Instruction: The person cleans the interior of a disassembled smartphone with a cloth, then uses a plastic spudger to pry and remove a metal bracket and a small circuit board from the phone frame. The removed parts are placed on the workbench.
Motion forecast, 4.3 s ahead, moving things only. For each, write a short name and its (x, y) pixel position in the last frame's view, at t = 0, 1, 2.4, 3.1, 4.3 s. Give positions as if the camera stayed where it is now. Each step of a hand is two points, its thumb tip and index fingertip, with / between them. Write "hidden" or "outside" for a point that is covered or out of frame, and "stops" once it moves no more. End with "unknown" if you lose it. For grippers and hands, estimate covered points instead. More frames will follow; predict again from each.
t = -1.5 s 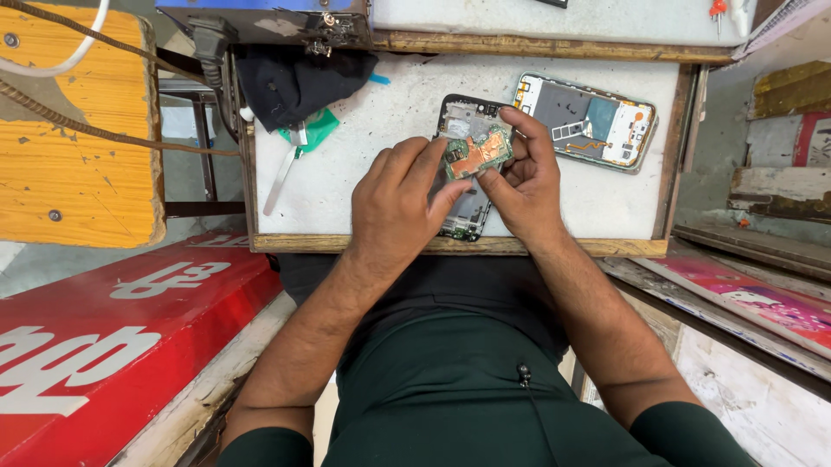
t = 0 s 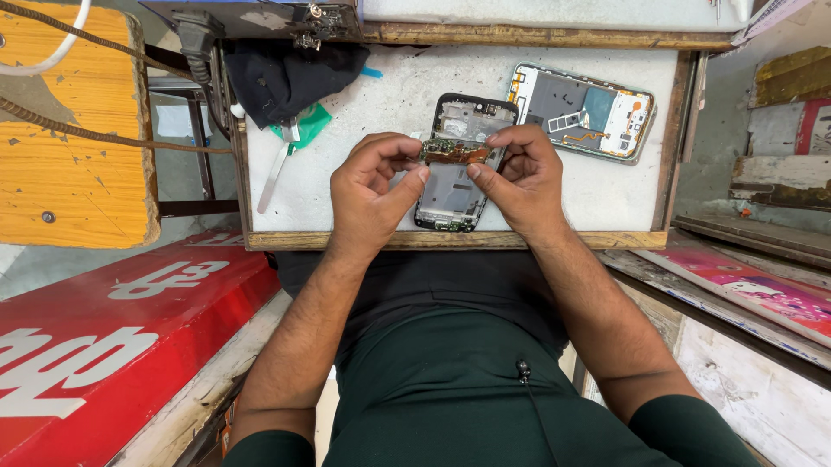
small green circuit board: (457, 152) (450, 175) stops
left hand: (424, 172)/(417, 147) (411, 184)/(421, 183) (414, 189)/(417, 186) (425, 180)/(416, 165) (422, 192)/(422, 188)
right hand: (475, 169)/(494, 145) (474, 182)/(486, 143) (475, 190)/(486, 159) (475, 178)/(487, 166) (495, 175)/(488, 155)

